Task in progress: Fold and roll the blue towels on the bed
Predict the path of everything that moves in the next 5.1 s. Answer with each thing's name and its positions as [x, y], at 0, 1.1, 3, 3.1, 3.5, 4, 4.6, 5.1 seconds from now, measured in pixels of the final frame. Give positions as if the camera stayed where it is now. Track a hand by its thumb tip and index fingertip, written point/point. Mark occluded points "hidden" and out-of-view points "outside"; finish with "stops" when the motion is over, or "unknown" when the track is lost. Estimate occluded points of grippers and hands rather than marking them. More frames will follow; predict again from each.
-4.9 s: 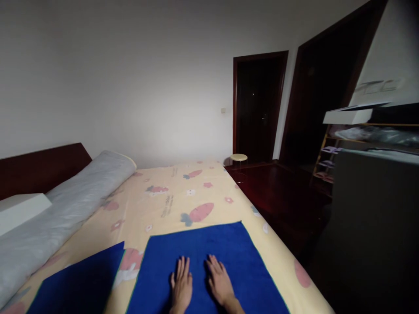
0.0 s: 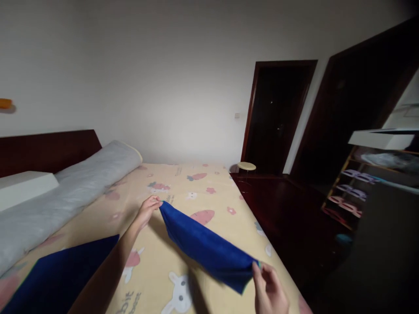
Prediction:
blue towel with green trim: [206, 249] [183, 245] [192, 289] [192, 285] stops
left hand: [164, 202]/[160, 202] [106, 225]/[105, 221] unknown

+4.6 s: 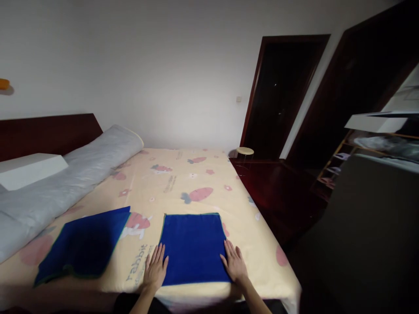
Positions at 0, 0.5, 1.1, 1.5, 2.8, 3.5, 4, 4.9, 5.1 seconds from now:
left hand: [165, 258]/[164, 245] [185, 251]/[185, 238] [180, 248]/[181, 235] [170, 248]/[169, 236] [179, 225]/[176, 216] [183, 227]/[181, 217] [165, 239]/[162, 229] [163, 266]/[164, 252] [184, 274]/[189, 258]
right hand: [220, 253]/[222, 241] [192, 252]/[192, 239] [198, 244]/[201, 232] [213, 244]/[215, 232] [209, 223]/[210, 215] [206, 227]/[207, 218] [216, 239]/[221, 229] [221, 262]/[223, 248] [200, 275]/[197, 260]

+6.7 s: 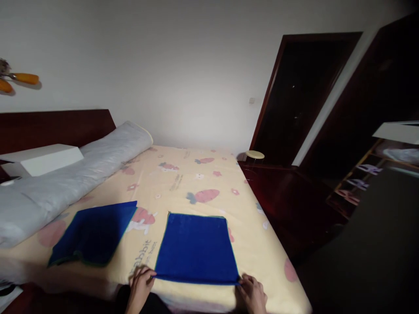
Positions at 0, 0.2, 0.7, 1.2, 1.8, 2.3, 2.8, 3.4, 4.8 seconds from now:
left hand: [151, 278]/[156, 276] [155, 272]/[154, 272] [155, 268]/[155, 270] [152, 270]/[153, 274] [163, 266]/[160, 267] [171, 272]/[175, 261] [183, 270]/[176, 262] [168, 267]/[171, 266] [153, 268]/[157, 265]
right hand: [239, 284]/[238, 280] [237, 279]/[238, 280] [236, 274]/[238, 278] [237, 272]/[237, 276] [236, 272]/[233, 275] [228, 278]/[222, 266] [193, 274]/[189, 272] [228, 276]/[227, 277] [235, 273]/[234, 273]

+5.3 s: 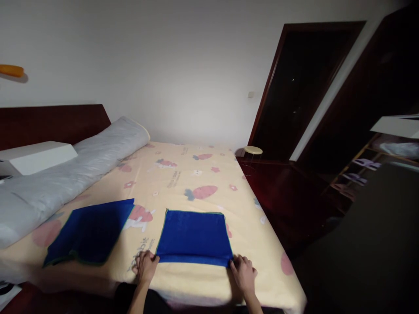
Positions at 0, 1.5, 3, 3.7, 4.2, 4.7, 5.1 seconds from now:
left hand: [155, 256]/[154, 259] [190, 256]/[192, 258] [183, 256]/[187, 246] [192, 254]/[195, 242] [187, 248]/[191, 236] [180, 243]/[183, 232] [170, 241]/[170, 230]
right hand: [232, 260]/[234, 258] [204, 259]/[201, 257] [204, 260]/[201, 248] [197, 253]/[194, 242] [197, 249]/[194, 238] [205, 242]/[204, 232] [214, 240]/[216, 230]

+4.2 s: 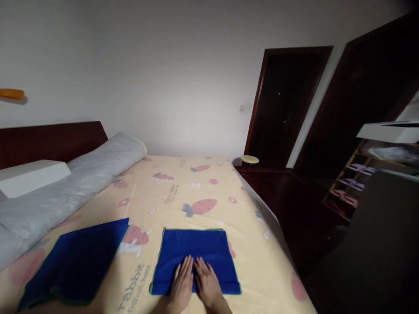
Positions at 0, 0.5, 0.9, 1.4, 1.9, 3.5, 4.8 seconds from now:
blue towel with green trim: [195, 259] [195, 259] [195, 260] [195, 260] [195, 259] [196, 261] [194, 277]
left hand: [187, 275]/[192, 260] [179, 269]/[182, 255] [168, 267]/[168, 253] [183, 264]/[188, 251] [190, 259]/[196, 247] unknown
right hand: [198, 276]/[194, 261] [207, 266]/[205, 253] [217, 262]/[218, 250] [203, 262]/[201, 250] [196, 260]/[194, 248] [205, 299]/[200, 282] [242, 312]/[237, 309]

